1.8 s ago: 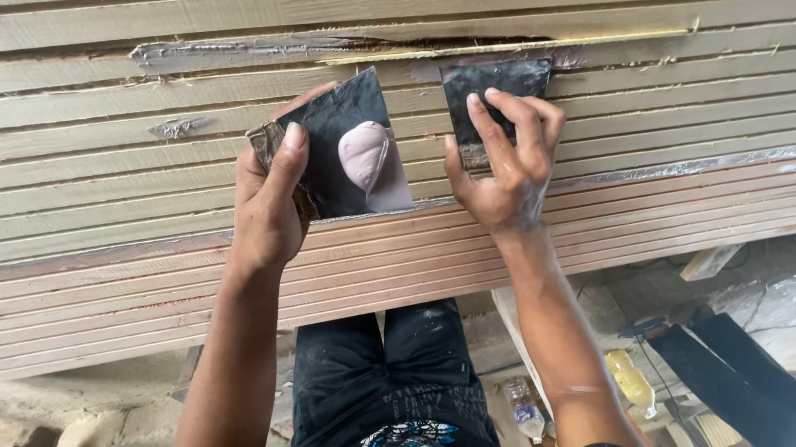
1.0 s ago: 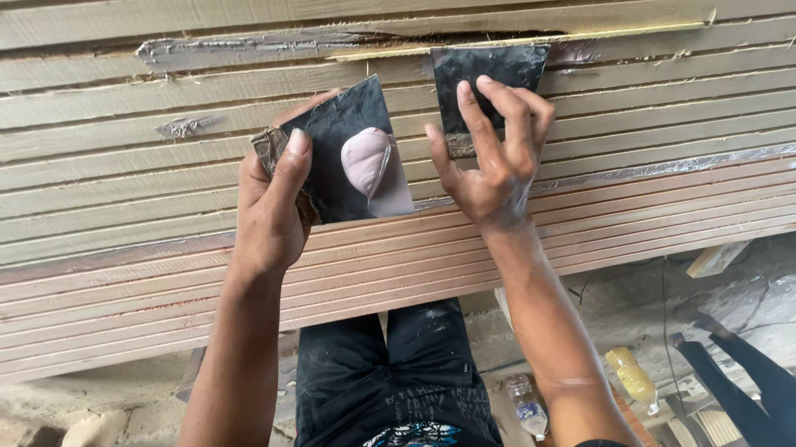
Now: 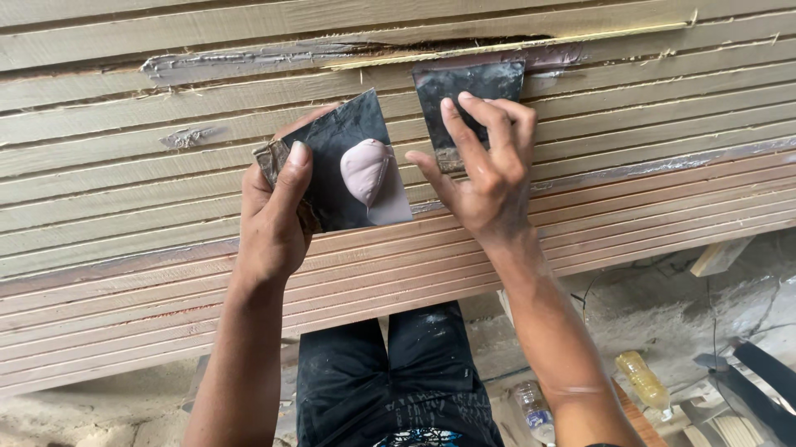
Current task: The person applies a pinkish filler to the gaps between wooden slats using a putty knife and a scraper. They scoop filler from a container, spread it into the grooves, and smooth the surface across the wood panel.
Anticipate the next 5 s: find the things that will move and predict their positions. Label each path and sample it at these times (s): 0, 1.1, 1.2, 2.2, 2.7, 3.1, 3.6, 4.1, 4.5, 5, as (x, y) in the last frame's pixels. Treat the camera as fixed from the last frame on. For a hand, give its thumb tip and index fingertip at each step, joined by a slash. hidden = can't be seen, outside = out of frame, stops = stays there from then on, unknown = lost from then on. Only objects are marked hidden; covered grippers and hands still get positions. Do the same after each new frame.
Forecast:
wide metal scraper with pink filler blob: (341, 166) (345, 171) (342, 169) (361, 172) (432, 179) (459, 176) (380, 69) (393, 153) (399, 164) (410, 171)
small dark putty knife with wooden grip: (468, 110) (454, 112) (451, 104) (481, 104) (538, 234) (587, 177) (563, 148) (558, 96) (557, 92) (550, 91)
left hand: (302, 149)/(331, 114) (308, 152)/(336, 118) (307, 150)/(335, 120) (325, 154)/(352, 125) (394, 166)/(410, 124) (438, 143)/(465, 119) (328, 35)/(333, 9) (353, 139)/(369, 109) (365, 150)/(385, 122) (376, 158)/(396, 135)
right hand: (408, 154)/(445, 104) (393, 168)/(433, 109) (391, 157)/(430, 101) (418, 152)/(456, 104) (577, 320)/(555, 252) (561, 231)/(562, 184) (525, 197)/(539, 156) (502, 125)/(538, 84) (499, 121)/(535, 84) (496, 120)/(531, 82)

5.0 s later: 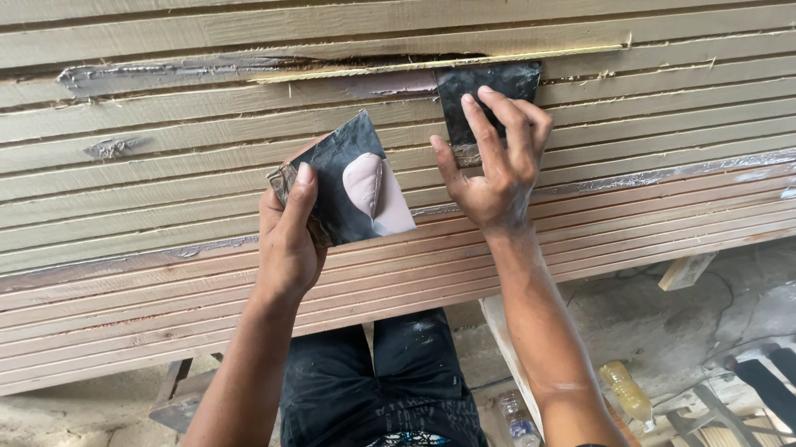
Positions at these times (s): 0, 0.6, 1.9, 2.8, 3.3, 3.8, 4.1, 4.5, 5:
wide metal scraper with pink filler blob: (345, 185) (351, 185) (354, 187) (349, 219) (249, 178) (200, 127) (210, 126) (203, 120) (202, 117)
small dark putty knife with wooden grip: (486, 109) (494, 106) (475, 119) (456, 226) (467, 153) (447, 131) (438, 126) (434, 132) (449, 115)
left hand: (307, 171)/(331, 148) (312, 172)/(337, 160) (316, 173)/(341, 154) (302, 196)/(326, 159) (182, 149)/(219, 111) (136, 84)/(186, 62) (149, 92)/(197, 80) (141, 79)/(194, 60) (141, 75)/(194, 57)
right hand: (436, 136)/(467, 99) (439, 136)/(473, 99) (424, 154)/(454, 118) (440, 271)/(442, 229) (511, 168)/(500, 150) (485, 148)/(484, 139) (468, 144)/(464, 135) (468, 143)/(463, 133) (488, 113)/(475, 108)

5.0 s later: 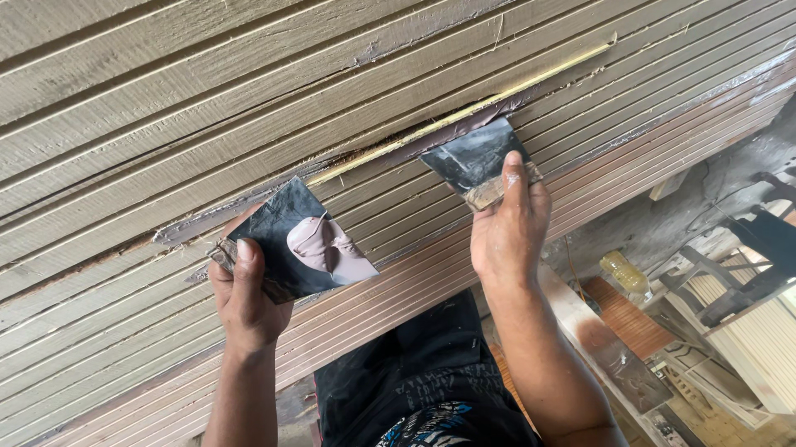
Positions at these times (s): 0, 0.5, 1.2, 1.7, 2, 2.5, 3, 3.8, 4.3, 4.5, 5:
wide metal scraper with pink filler blob: (296, 243) (301, 240) (292, 233) (357, 272) (376, 291) (425, 305) (207, 417) outside outside outside (656, 332)
small dark putty knife with wooden grip: (480, 161) (514, 140) (606, 123) (512, 154) (491, 215) (495, 315) (403, 380) outside outside outside (736, 350)
left hand: (246, 234)/(267, 193) (253, 228)/(274, 193) (238, 225)/(259, 181) (313, 277)/(323, 233) (338, 292)/(347, 250) (402, 304)/(418, 282) outside/(169, 406) outside outside outside (670, 315)/(659, 308)
right hand: (517, 157)/(501, 149) (566, 125)/(535, 121) (648, 128)/(634, 103) (527, 183)/(516, 146) (519, 230)/(491, 207) (524, 336)/(477, 338) (421, 389)/(390, 384) outside outside outside (709, 364)/(731, 359)

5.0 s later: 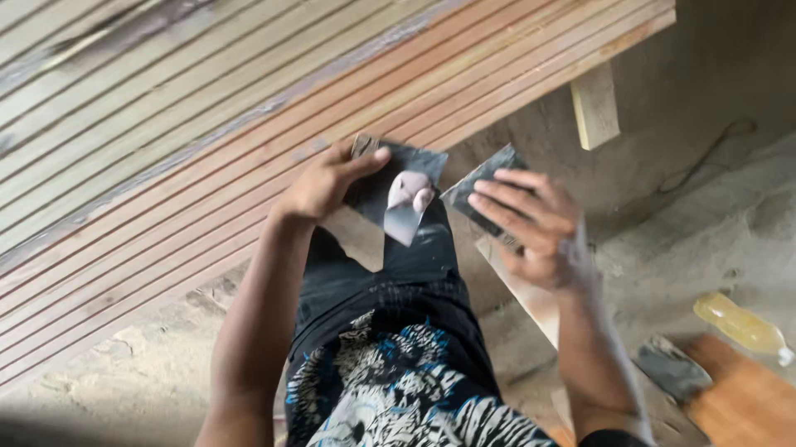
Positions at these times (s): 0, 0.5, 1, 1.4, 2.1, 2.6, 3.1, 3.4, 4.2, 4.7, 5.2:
wide metal scraper with pink filler blob: (397, 187) (455, 123) (432, 172) (430, 156) (437, 157) (435, 167) (425, 178) (409, 189) (395, 197) (378, 208) (354, 212)
small dark putty knife with wooden grip: (491, 195) (554, 131) (616, 8) outside (581, 12) (543, 39) (510, 56) (494, 60) (456, 91) (432, 99) (405, 135)
left hand: (383, 151)/(397, 160) (438, 85)/(446, 99) (413, 150)/(418, 156) (413, 141)/(422, 142) (414, 136)/(422, 147) (412, 154)/(419, 160) (403, 167)/(411, 174) (387, 172)/(391, 184) (375, 176)/(380, 193) (359, 193)/(366, 207) (333, 199)/(342, 217)
right hand: (480, 228)/(473, 200) (574, 172)/(540, 136) (613, 29)/outside (612, 21)/outside (574, 33)/(563, 5) (539, 59)/(526, 34) (509, 78)/(495, 52) (497, 87)/(478, 58) (455, 109)/(440, 86) (437, 122)/(418, 99) (413, 151)/(388, 132)

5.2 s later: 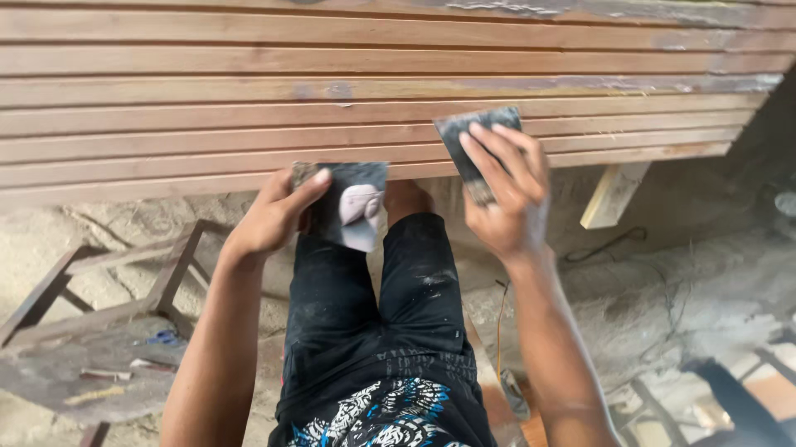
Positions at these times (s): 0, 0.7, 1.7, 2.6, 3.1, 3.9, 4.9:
wide metal scraper with pink filler blob: (347, 202) (237, 154) (183, 158) (158, 187) (98, 168) (78, 187) outside
small dark putty knife with wooden grip: (480, 149) (422, 188) (392, 120) (313, 136) (258, 117) (182, 122) (57, 129)
left hand: (328, 172)/(326, 200) (203, 137)/(227, 126) (143, 141)/(173, 137) (114, 157)/(145, 164) (47, 141)/(81, 144) (29, 165)/(61, 180) outside
right hand: (473, 172)/(464, 134) (432, 224)/(404, 189) (387, 145)/(376, 109) (308, 144)/(287, 102) (263, 146)/(234, 101) (192, 162)/(152, 105) (81, 161)/(16, 115)

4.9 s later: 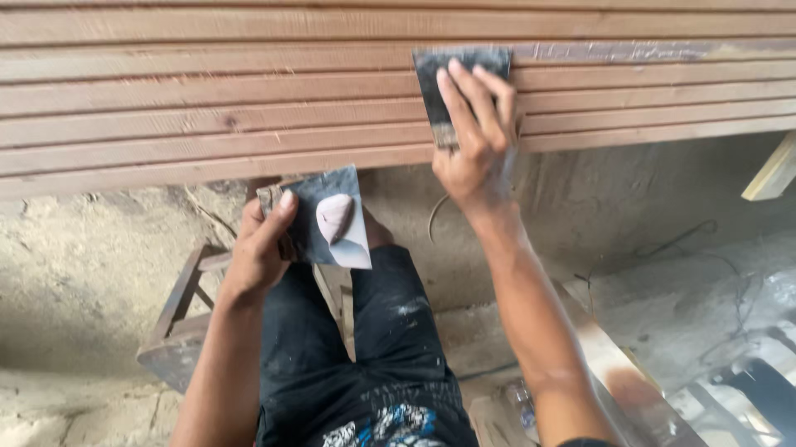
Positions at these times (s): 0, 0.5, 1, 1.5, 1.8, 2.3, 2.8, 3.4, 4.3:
wide metal scraper with pink filler blob: (322, 220) (315, 176) (245, 117) (193, 160) (197, 158) (190, 168) (154, 168) (84, 163) (90, 221)
small dark putty knife with wooden grip: (461, 92) (424, 162) (388, 195) (441, 97) (428, 95) (385, 100) (327, 94) (256, 100) (178, 115)
left hand: (288, 202)/(310, 195) (293, 142)/(309, 160) (203, 81)/(236, 91) (144, 124)/(176, 121) (152, 121)/(185, 118) (146, 136)/(180, 136) (110, 138)/(152, 148) (24, 129)/(72, 149) (42, 198)/(82, 208)
right hand: (452, 125)/(446, 79) (431, 196)/(402, 157) (412, 230)/(370, 194) (437, 118)/(422, 74) (426, 114)/(408, 71) (385, 120)/(362, 76) (333, 122)/(304, 75) (257, 121)/(224, 70) (182, 139)/(139, 87)

